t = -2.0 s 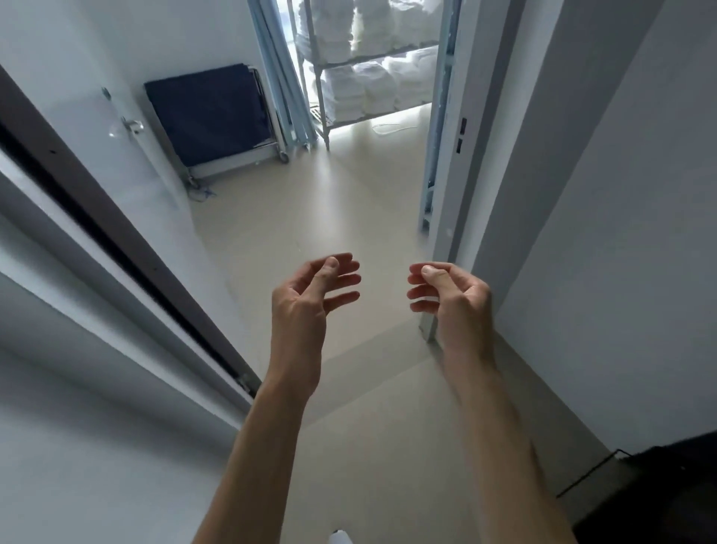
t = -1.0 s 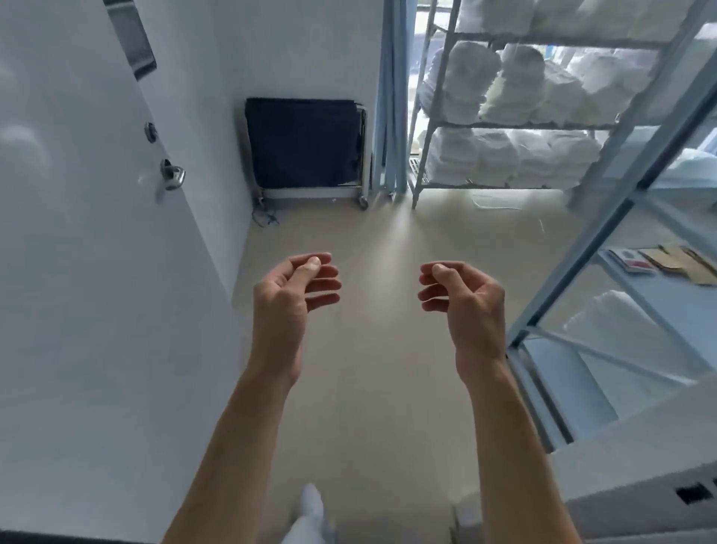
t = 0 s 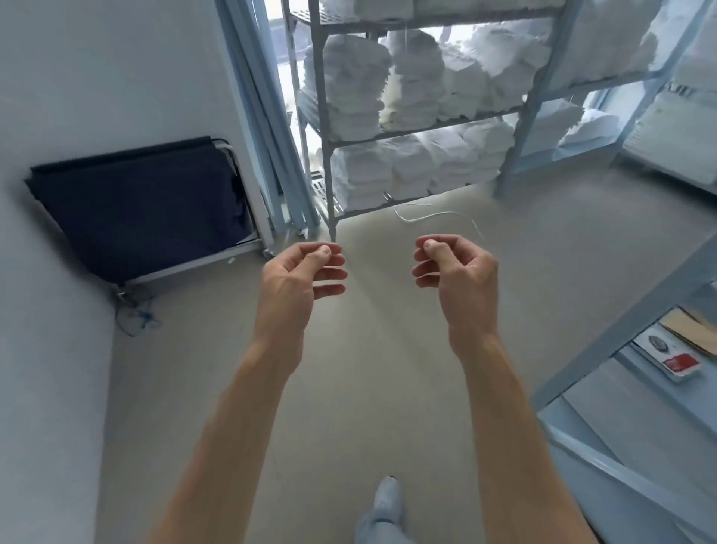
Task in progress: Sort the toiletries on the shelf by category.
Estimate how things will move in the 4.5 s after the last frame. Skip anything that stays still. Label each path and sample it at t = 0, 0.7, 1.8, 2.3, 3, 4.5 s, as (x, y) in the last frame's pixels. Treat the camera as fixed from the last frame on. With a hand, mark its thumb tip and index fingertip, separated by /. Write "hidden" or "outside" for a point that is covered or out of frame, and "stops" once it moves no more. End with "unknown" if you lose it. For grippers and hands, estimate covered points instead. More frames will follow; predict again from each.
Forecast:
left hand: (321, 255)/(340, 254) (476, 123)/(485, 124) (712, 156)/outside outside outside outside
right hand: (431, 246)/(416, 245) (543, 132)/(534, 128) outside outside (706, 295)/(702, 307) (711, 262)/outside

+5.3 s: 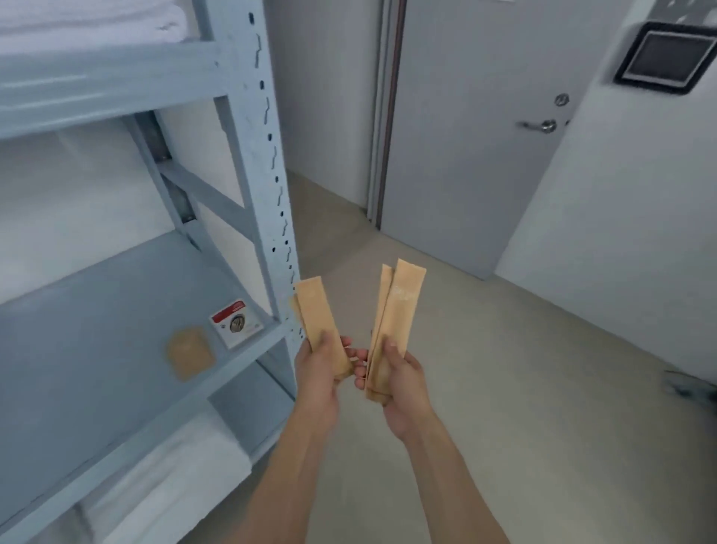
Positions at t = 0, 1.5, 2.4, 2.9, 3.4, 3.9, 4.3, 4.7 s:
short narrow brown paper packets: (320, 325) (402, 123) (346, 71) (314, 61) (283, 37) (253, 32) (239, 36) (215, 23)
long narrow brown paper packets: (395, 328) (429, 117) (359, 65) (324, 57) (291, 36) (268, 29) (250, 32) (221, 20)
left hand: (331, 336)/(349, 345) (411, 121)/(412, 122) (353, 68)/(356, 70) (321, 59)/(323, 59) (289, 36)/(291, 35) (258, 30)/(257, 28) (242, 33)/(243, 31) (221, 21)/(221, 22)
right hand: (388, 338)/(365, 349) (429, 114)/(419, 124) (362, 63)/(359, 69) (328, 52)/(324, 59) (295, 31)/(292, 38) (268, 25)/(266, 29) (250, 28)/(249, 32) (225, 17)/(223, 18)

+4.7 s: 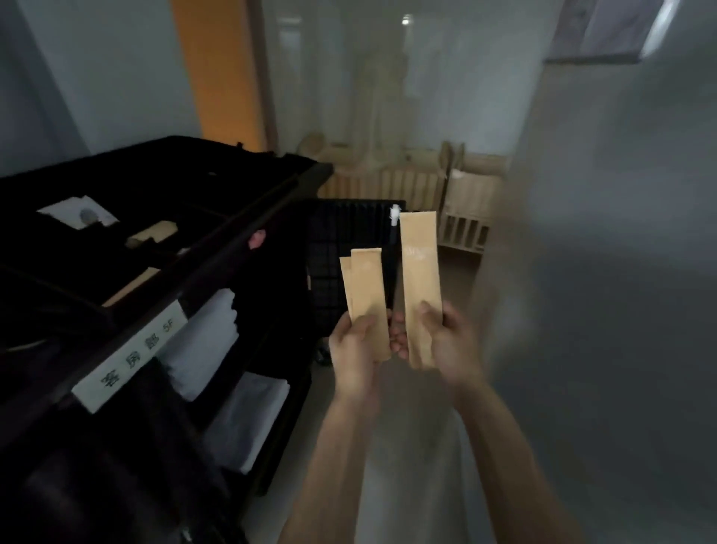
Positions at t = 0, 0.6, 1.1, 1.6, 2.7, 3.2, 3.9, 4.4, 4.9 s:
short narrow brown paper packets: (367, 303) (260, 244) (216, 218) (213, 196) outside outside outside (15, 203) (121, 177)
long narrow brown paper packets: (421, 288) (287, 220) (245, 198) (222, 174) (2, 228) outside outside outside outside
left hand: (376, 321)/(388, 314) (273, 247)/(280, 242) (227, 222)/(231, 218) (218, 206)/(214, 203) outside outside outside (30, 214)/(14, 201) (118, 178)/(127, 173)
right hand: (419, 304)/(407, 306) (291, 227)/(282, 230) (249, 204)/(241, 205) (226, 180)/(219, 183) (15, 230)/(7, 237) outside outside outside (94, 164)/(79, 160)

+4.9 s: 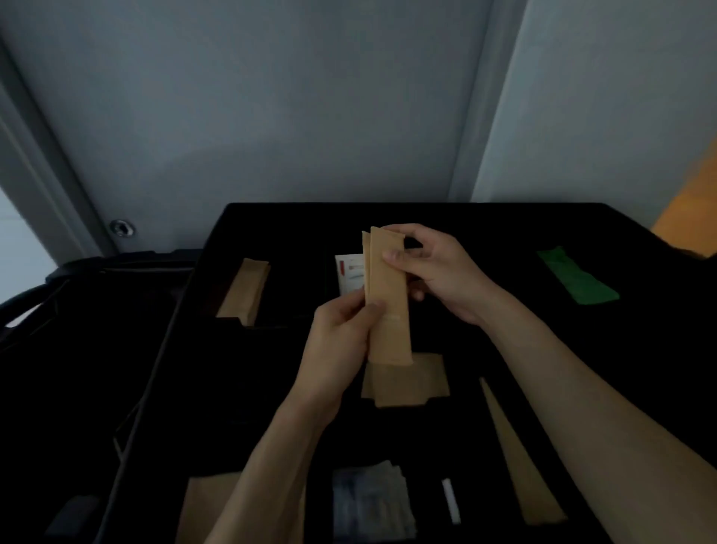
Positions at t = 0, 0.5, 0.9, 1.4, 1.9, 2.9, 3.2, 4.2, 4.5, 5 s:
short narrow brown paper packets: (388, 296) (551, 381) (534, 445) (502, 414) (502, 416) outside hidden hidden hidden hidden
left hand: (376, 299)/(399, 297) (559, 399)/(550, 337) (547, 427)/(555, 425) (549, 463)/(545, 450) (534, 449)/(520, 444) outside/(408, 488) unknown
right hand: (379, 252)/(376, 233) (525, 327)/(513, 305) (494, 392)/(482, 384) (504, 399)/(477, 371) (487, 404)/(469, 379) (411, 480)/(390, 479) unknown

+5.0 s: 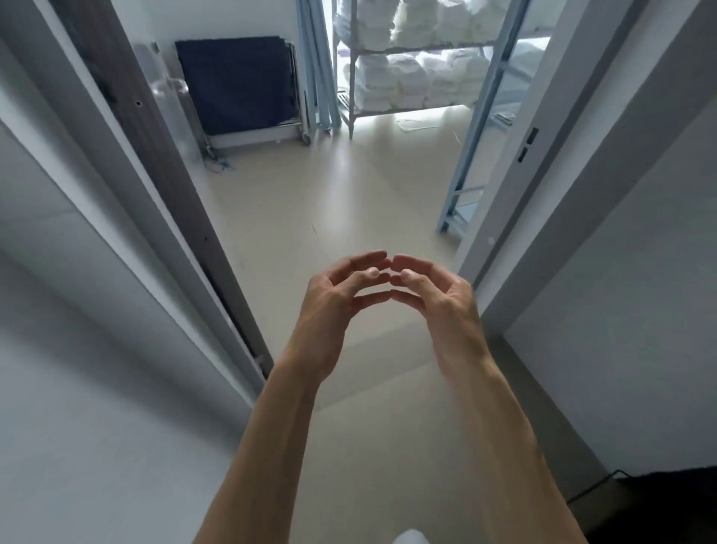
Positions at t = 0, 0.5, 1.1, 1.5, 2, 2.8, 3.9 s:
left hand: (376, 275)/(385, 259) (351, 138)/(358, 131) (339, 58)/(343, 54) (345, 24)/(350, 24) (366, 2)/outside outside (557, 19)/(561, 17)
right hand: (404, 271)/(396, 257) (367, 135)/(358, 130) (350, 55)/(346, 53) (367, 29)/(364, 27) (394, 4)/(391, 1) outside (561, 21)/(561, 20)

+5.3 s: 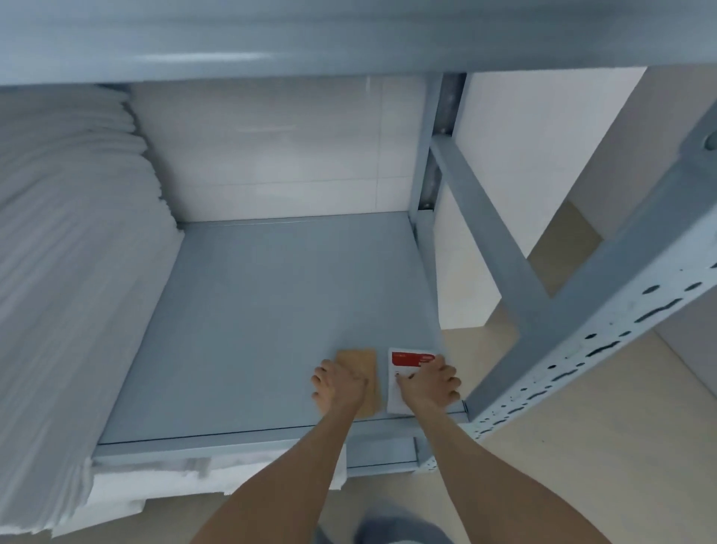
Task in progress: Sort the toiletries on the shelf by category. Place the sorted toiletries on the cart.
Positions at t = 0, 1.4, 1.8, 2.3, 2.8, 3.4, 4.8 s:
wide brown Glow Up packets: (358, 379) (350, 452) outside hidden hidden outside outside
white and red sachets: (411, 379) (472, 481) outside hidden hidden hidden outside
left hand: (359, 378)/(327, 368) (349, 472)/(364, 447) outside unknown
right hand: (396, 374)/(440, 362) (474, 488)/(460, 467) outside unknown

